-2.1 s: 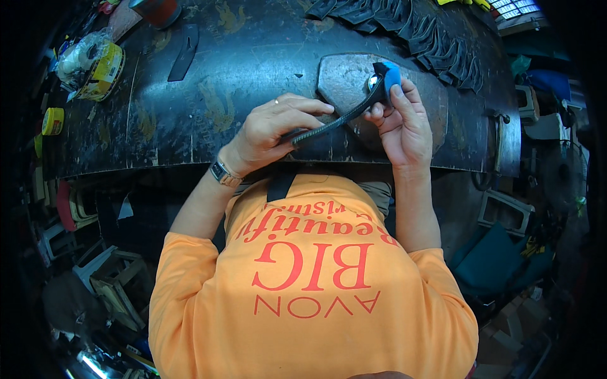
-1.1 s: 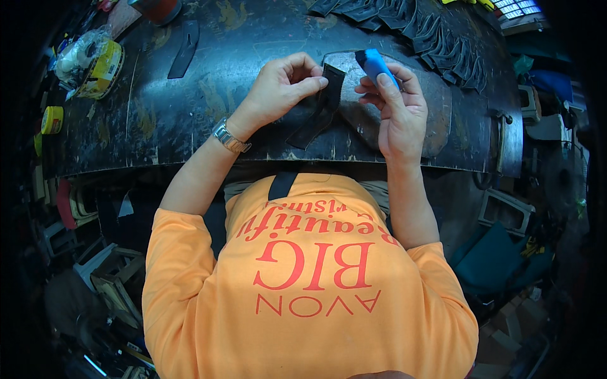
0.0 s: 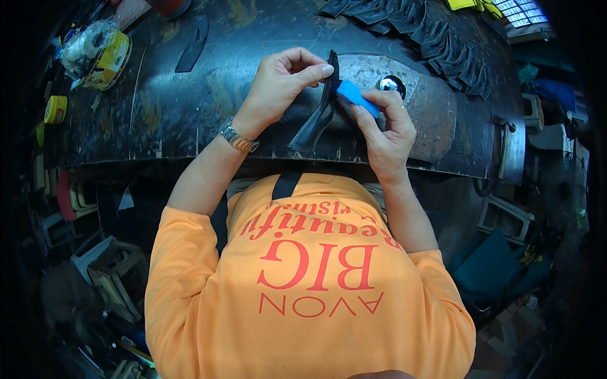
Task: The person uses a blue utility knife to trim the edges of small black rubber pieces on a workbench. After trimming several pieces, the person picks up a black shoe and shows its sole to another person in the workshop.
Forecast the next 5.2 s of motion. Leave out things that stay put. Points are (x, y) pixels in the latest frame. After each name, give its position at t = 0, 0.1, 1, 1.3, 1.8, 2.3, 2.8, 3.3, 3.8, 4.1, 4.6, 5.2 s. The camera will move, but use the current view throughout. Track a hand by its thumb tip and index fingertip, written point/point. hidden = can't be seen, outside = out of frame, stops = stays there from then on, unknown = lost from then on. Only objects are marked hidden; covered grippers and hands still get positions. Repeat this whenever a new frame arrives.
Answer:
blue handheld tool with black tip: (356, 98) (355, 102) (350, 116) (336, 126) (350, 112) (345, 120) (446, 101) (437, 103) (440, 101) (440, 99) (415, 92) (385, 56)
black rubber strap piece: (323, 106) (323, 105) (327, 107) (324, 104) (325, 107) (321, 105) (400, 31) (409, 16) (337, 3) stops
black rubber strap piece: (193, 45) (193, 45) (193, 45) (193, 45) (193, 45) (193, 45) (193, 45) (193, 45) (193, 45) (196, 42) (286, 47) (360, 129)
left hand: (326, 71)/(327, 69) (326, 70)/(325, 68) (338, 74)/(335, 71) (337, 74)/(335, 71) (334, 74)/(331, 69) (328, 70)/(323, 67) (412, 11)/(401, 3) (430, 5)/outside (301, 3)/outside (188, 43)/(180, 40) (267, 36)/(278, 40) (358, 121)/(360, 123)
right hand: (356, 109)/(363, 98) (356, 112)/(362, 102) (351, 125)/(355, 115) (338, 137)/(342, 125) (352, 121)/(356, 111) (353, 128)/(358, 116) (447, 110)/(451, 105) (437, 109)/(441, 104) (442, 109)/(447, 101) (439, 107)/(446, 97) (417, 112)/(420, 89) (388, 72)/(393, 56)

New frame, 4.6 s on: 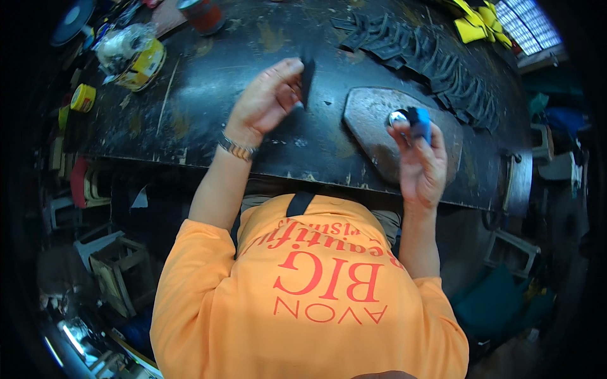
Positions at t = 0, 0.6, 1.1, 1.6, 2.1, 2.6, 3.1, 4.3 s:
blue handheld tool with black tip: (420, 125) (395, 91) (377, 85) (359, 141) (365, 151) (368, 129) (346, 118) (344, 119)
black rubber strap piece: (307, 78) (369, 158) (360, 157) (338, 111) (322, 123) (320, 114) (325, 121) (324, 123)
left hand: (292, 66)/(301, 70) (367, 150)/(369, 152) (364, 147)/(365, 148) (330, 104)/(330, 100) (302, 102)/(318, 87) (308, 98)/(303, 86) (312, 104)/(306, 94) (311, 105)/(305, 96)
right hand: (421, 143)/(425, 122) (396, 106)/(402, 90) (381, 101)/(388, 86) (364, 154)/(364, 133) (373, 161)/(368, 140) (370, 146)/(375, 131) (351, 132)/(355, 120) (349, 132)/(354, 120)

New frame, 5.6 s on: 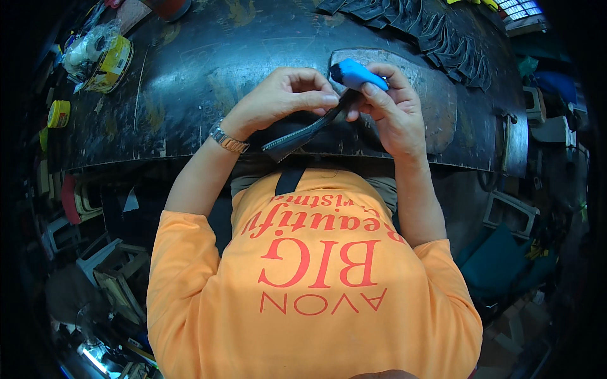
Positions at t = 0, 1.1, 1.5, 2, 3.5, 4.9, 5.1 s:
blue handheld tool with black tip: (358, 75) (345, 107) (348, 105) (341, 113) (406, 86) (399, 85) (398, 85)
black rubber strap piece: (318, 125) (315, 101) (321, 98) (321, 94) (341, 16) outside outside
left hand: (329, 97)/(331, 96) (315, 67)/(322, 66) (317, 65)/(323, 60) (325, 63)/(323, 59) outside (383, 101)/(399, 42) (382, 99)/(399, 44)
right hand: (370, 88)/(364, 70) (347, 119)/(349, 106) (351, 117)/(352, 105) (340, 127)/(344, 116) (405, 93)/(407, 86) (422, 88)/(435, 77) (419, 88)/(431, 77)

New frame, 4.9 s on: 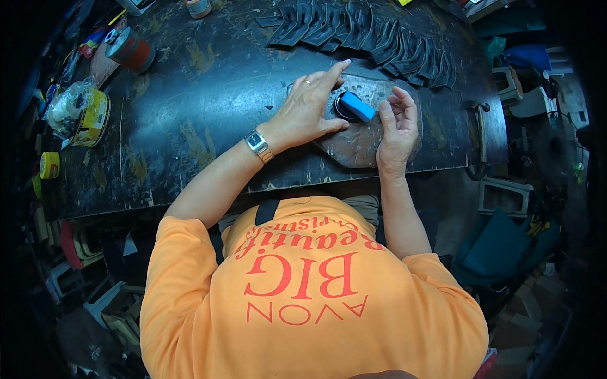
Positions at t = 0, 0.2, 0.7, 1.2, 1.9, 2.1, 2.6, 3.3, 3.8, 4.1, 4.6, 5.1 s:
blue handheld tool with black tip: (357, 106) (356, 106) (250, 44) (186, 26) stops
small round metal dish: (346, 107) (345, 107) (242, 54) (185, 33) stops
red metal can with grey top: (131, 51) (131, 51) (131, 51) (131, 51) (131, 51) (113, 55) (111, 59) (118, 55) (125, 51) (126, 49) (128, 48) (141, 27)
left hand: (345, 124)/(349, 63) (344, 121)/(351, 65) (252, 64)/(226, 24) (194, 34)/(170, 26) (164, 56)/(132, 69) (153, 49)/(118, 57) (164, 51)/(137, 47) (168, 50)/(138, 46) (169, 49)/(139, 47) (169, 47)/(139, 47) (164, 49)/(134, 52) (165, 32)/(136, 35)
right hand: (380, 104)/(393, 89) (377, 104)/(389, 89) (382, 107)/(388, 93) (379, 109)/(381, 97) (377, 110)/(378, 101) (353, 100)/(351, 95) (133, 29)/(123, 30) (135, 27)/(127, 27) (133, 25)/(127, 26) (130, 29)/(123, 23) (279, 81)/(274, 51) (383, 119)/(394, 98)

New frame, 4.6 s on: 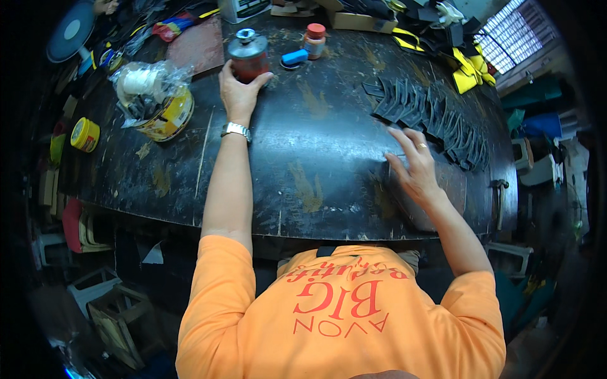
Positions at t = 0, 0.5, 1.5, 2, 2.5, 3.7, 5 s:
red metal can with grey top: (249, 57) (252, 39) (260, 37) stops
left hand: (271, 75)/(233, 61) (266, 55)/(232, 43) (290, 110)/(286, 99) (389, 188)/(394, 162) (391, 209)/(402, 174) (335, 201)/(338, 194) (353, 202)/(354, 191)
right hand: (390, 153)/(395, 129) (441, 194)/(452, 179) (436, 199)/(442, 191) (478, 200)/(484, 196) (463, 211)/(476, 201) (410, 264)/(412, 262) (410, 265)/(410, 264)

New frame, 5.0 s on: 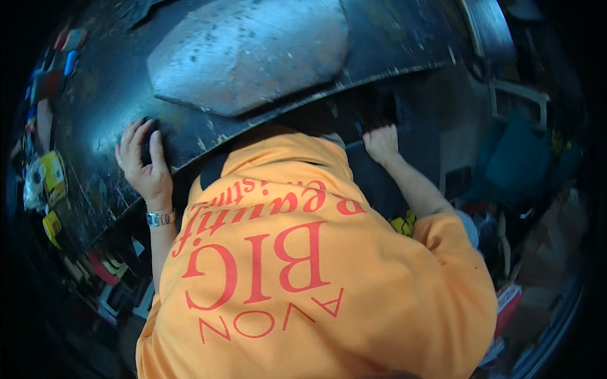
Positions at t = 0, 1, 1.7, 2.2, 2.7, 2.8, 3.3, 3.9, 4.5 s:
left hand: (154, 134)/(149, 123) (190, 126)/(168, 107) (185, 120)/(167, 104) (184, 116)/(158, 102) (190, 111)/(160, 94) (189, 111)/(159, 93) (184, 124)/(148, 105) (287, 281)/(287, 280) (311, 277)/(310, 275)
right hand: (366, 130)/(369, 128) (383, 120)/(387, 116) (200, 50)/(215, 42) (199, 89)/(175, 95) (201, 87)/(178, 92) (201, 86)/(178, 91) (179, 117)/(152, 118) (158, 140)/(119, 143) (159, 113)/(122, 123)

